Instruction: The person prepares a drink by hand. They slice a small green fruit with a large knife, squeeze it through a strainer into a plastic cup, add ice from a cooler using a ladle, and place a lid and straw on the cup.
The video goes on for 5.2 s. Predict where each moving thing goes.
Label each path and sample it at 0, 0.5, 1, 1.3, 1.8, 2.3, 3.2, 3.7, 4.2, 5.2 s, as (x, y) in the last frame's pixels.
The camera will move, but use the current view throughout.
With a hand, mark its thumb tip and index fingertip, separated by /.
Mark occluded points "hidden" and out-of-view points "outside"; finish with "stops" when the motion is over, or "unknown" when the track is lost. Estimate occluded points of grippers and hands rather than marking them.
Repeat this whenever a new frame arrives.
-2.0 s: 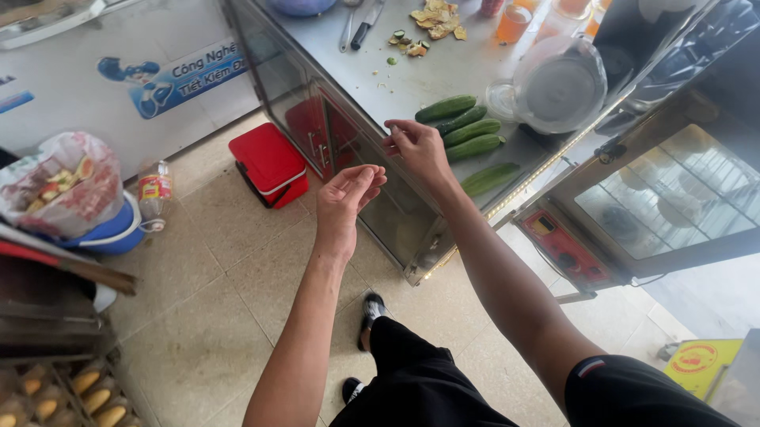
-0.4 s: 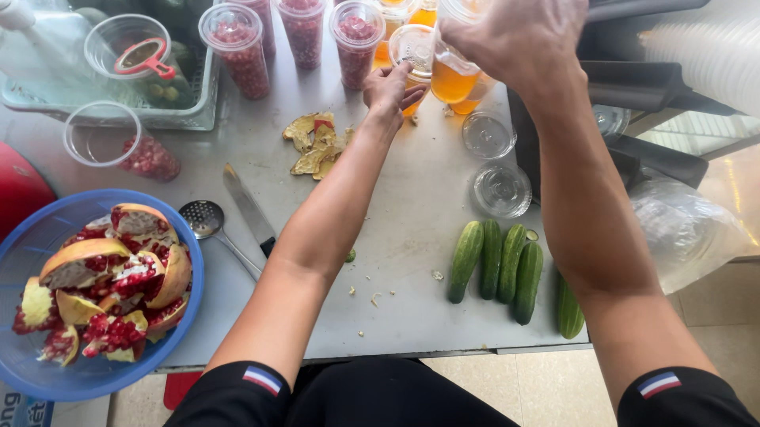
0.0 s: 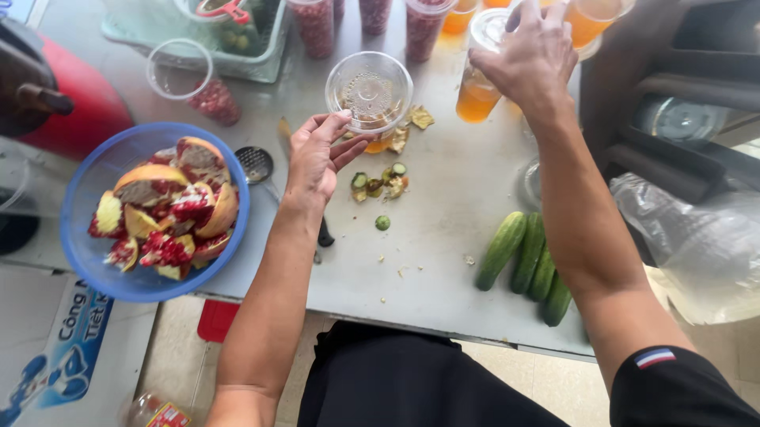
clear plastic cup of amber tea: (370, 109) (321, 150) (329, 148) (336, 144) stops
clear plastic cup lid: (369, 90) (320, 140) (329, 134) (360, 83) (363, 96) stops
lidded plastic cup of amber tea: (486, 74) (488, 33) stops
small red strainer: (222, 7) (222, 7) (222, 7) (222, 7) outside (351, 21) (439, 132) (434, 122) (414, 146) (414, 146)
small green citrus fruit: hidden hidden hidden hidden hidden hidden hidden hidden (197, 71) outside
small yellow-green citrus fruit: hidden hidden hidden hidden hidden hidden hidden hidden (213, 58) outside
left hand: (346, 114)/(344, 116) (297, 184)/(292, 166) (342, 183)/(311, 137) (326, 186)/(296, 135) (159, 19)/(159, 9) (196, 5)/outside (208, 10)/outside outside (186, 45)/(185, 21) outside
right hand: (482, 52)/(519, 26) (370, 107)/(384, 66) (300, 198)/(287, 130) (317, 122)/(342, 52) outside/(223, 16) (378, 51)/(376, 76) (453, 175)/(444, 185) (409, 160)/(419, 156) (287, 262)/(287, 252) outside

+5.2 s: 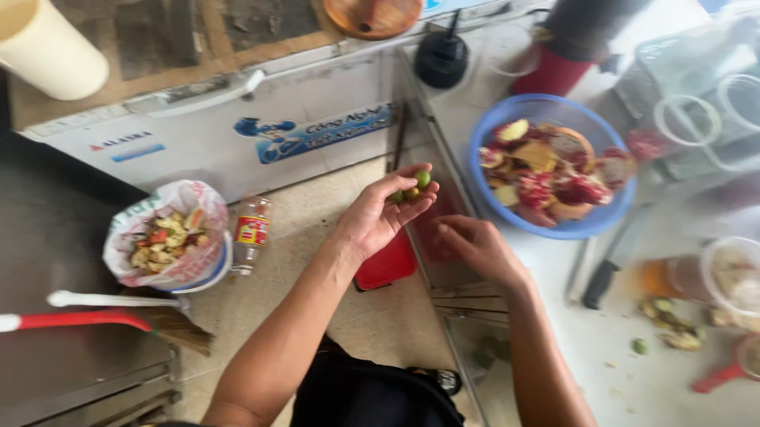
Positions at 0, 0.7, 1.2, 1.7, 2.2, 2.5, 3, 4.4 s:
cleaver with wooden handle: (369, 12) outside outside outside (595, 403) outside outside outside
small green citrus fruit: (422, 179) (274, 65) (288, 40) (377, 75) (523, 330) outside (643, 409) hidden
small yellow-green citrus fruit: (411, 192) hidden hidden hidden (498, 319) outside hidden (634, 361)
small green citrus fruit: (397, 196) hidden hidden hidden (485, 307) (533, 397) hidden (628, 404)
left hand: (408, 180)/(425, 172) (263, 62)/(273, 60) (276, 36)/(287, 35) (370, 70)/(382, 69) (519, 314)/(532, 319) (574, 419)/(589, 423) (627, 387)/(637, 392) (638, 366)/(643, 363)
right hand: (441, 228)/(433, 222) (381, 27)/(390, 27) (386, 21)/(388, 28) (393, 96)/(431, 84) (481, 378)/(535, 392) outside outside outside

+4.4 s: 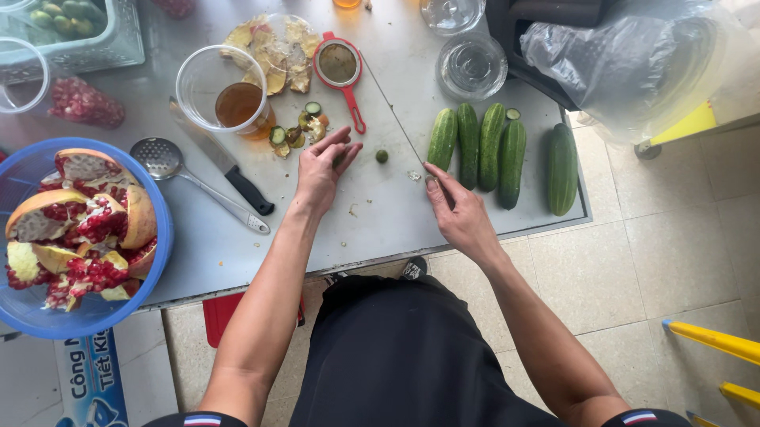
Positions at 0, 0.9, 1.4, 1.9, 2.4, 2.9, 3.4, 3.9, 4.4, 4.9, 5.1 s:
cleaver with wooden handle: (398, 122) (384, 121) (380, 116) (376, 111) (421, 108) (431, 99) (381, 118) (379, 122) (375, 112) (376, 116) (368, 104)
small yellow-green citrus fruit: (338, 154) (371, 104) (371, 98) (367, 96) (392, 147) stops
small green citrus fruit: (381, 155) hidden hidden hidden (376, 154) (350, 106) (364, 101) (361, 92) (366, 91) (360, 88) (360, 102)
left hand: (347, 142)/(349, 128) (357, 104)/(360, 90) (359, 105)/(363, 91) (355, 98)/(358, 83) (381, 139)/(374, 136) (352, 106)/(354, 95) (355, 105)/(357, 87) (349, 97)/(351, 82) (355, 99)/(357, 84) (352, 101)/(354, 82) (352, 113)/(353, 97)
right hand: (427, 183)/(424, 164) (426, 198)/(429, 166) (424, 194)/(426, 161) (420, 191)/(421, 156) (448, 168)/(440, 187) (456, 163)/(441, 173) (423, 196)/(427, 163) (424, 201)/(427, 168) (422, 195)/(425, 162) (422, 196)/(423, 161) (414, 178)/(413, 147)

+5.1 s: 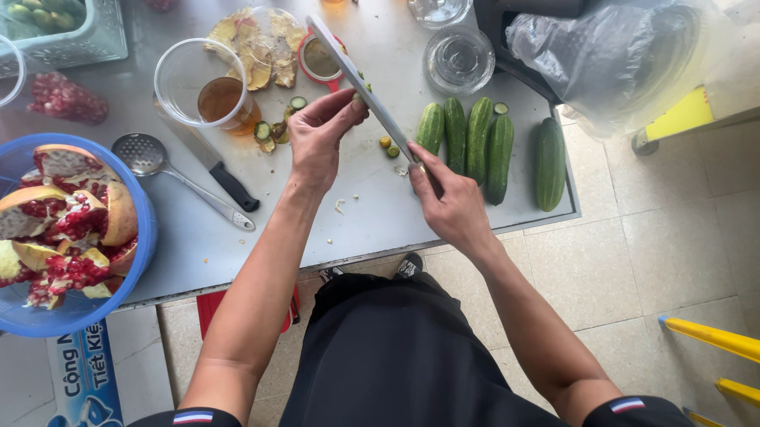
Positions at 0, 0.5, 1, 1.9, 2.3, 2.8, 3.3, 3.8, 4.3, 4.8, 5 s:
cleaver with wooden handle: (368, 97) (349, 79) (270, 13) (268, 30) (268, 29) (269, 21) (304, 27) (305, 57) (308, 54) (315, 55) (346, 38)
small green citrus fruit: (360, 95) (316, 118) stops
small green citrus fruit: hidden hidden hidden hidden hidden hidden (275, 1) (306, 32) (310, 33) (312, 46) (309, 58)
left hand: (352, 106)/(352, 89) (320, 123)/(315, 117) outside outside outside outside (262, 9)/outside (293, 42)/(299, 27) (296, 42)/(302, 26) (302, 53)/(306, 34) (298, 67)/(304, 48)
right hand: (414, 174)/(414, 142) (393, 152)/(390, 132) (325, 104)/(326, 81) (312, 113)/(319, 88) (312, 113)/(321, 90) (315, 113)/(324, 89) (345, 130)/(354, 98) (352, 147)/(362, 115) (358, 146)/(366, 115) (361, 140)/(370, 109) (376, 107)/(392, 81)

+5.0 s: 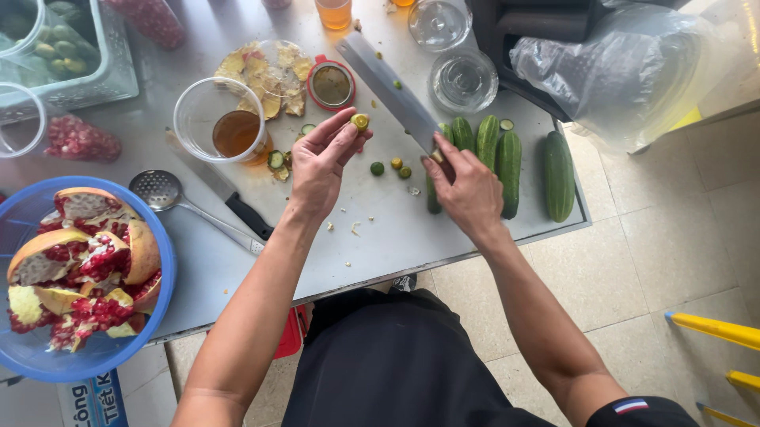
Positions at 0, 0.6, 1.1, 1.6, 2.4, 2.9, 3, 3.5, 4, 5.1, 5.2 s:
small red strainer: (331, 85) (331, 85) (340, 87) (282, 100) (229, 124) (236, 126) stops
cleaver with wooden handle: (395, 100) (420, 115) stops
small green citrus fruit: (378, 168) (378, 168) (378, 168) (378, 168) (378, 168) (378, 168) (378, 168) (378, 168) (378, 168) (252, 111) (253, 113)
small green citrus fruit: (360, 121) (404, 141) (407, 134) (361, 107) (259, 107) (272, 106) (274, 105) hidden hidden hidden hidden
left hand: (351, 131)/(353, 111) (396, 140)/(401, 140) (363, 124)/(356, 137) (297, 143)/(300, 143) (244, 148)/(259, 175) (253, 144)/(265, 166) (255, 142)/(269, 164) (253, 140)/(264, 172) (247, 136)/(259, 171) (256, 135)/(266, 169) (255, 135)/(266, 168)
right hand: (424, 163)/(437, 136) (406, 165)/(411, 133) (413, 145)/(409, 121) (362, 120)/(360, 97) (266, 126)/(273, 115) (272, 120)/(275, 109) (277, 117)/(275, 109) (264, 117)/(288, 117) (287, 118)/(314, 123) (266, 116)/(268, 98) (268, 117)/(272, 105)

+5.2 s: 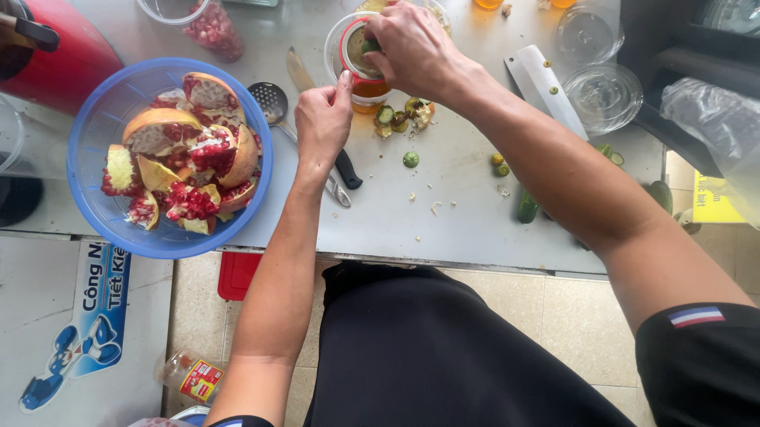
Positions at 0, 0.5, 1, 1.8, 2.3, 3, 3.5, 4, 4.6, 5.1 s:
small yellow-green citrus fruit: (498, 159) (498, 159) (498, 159) (498, 159) (493, 162) (442, 70) (367, 51) (357, 39) (357, 42) hidden
small green citrus fruit: (372, 45) (377, 43) (374, 42) (413, 56) hidden hidden hidden hidden hidden hidden
right hand: (369, 57)/(376, 44) (368, 57)/(382, 49) (362, 45)/(389, 51) (408, 31)/(418, 60) (489, 167)/(498, 153) (456, 63)/(438, 60) (382, 55)/(381, 36) (362, 44)/(368, 29) (368, 30)/(396, 42) (400, 30)/(411, 67)

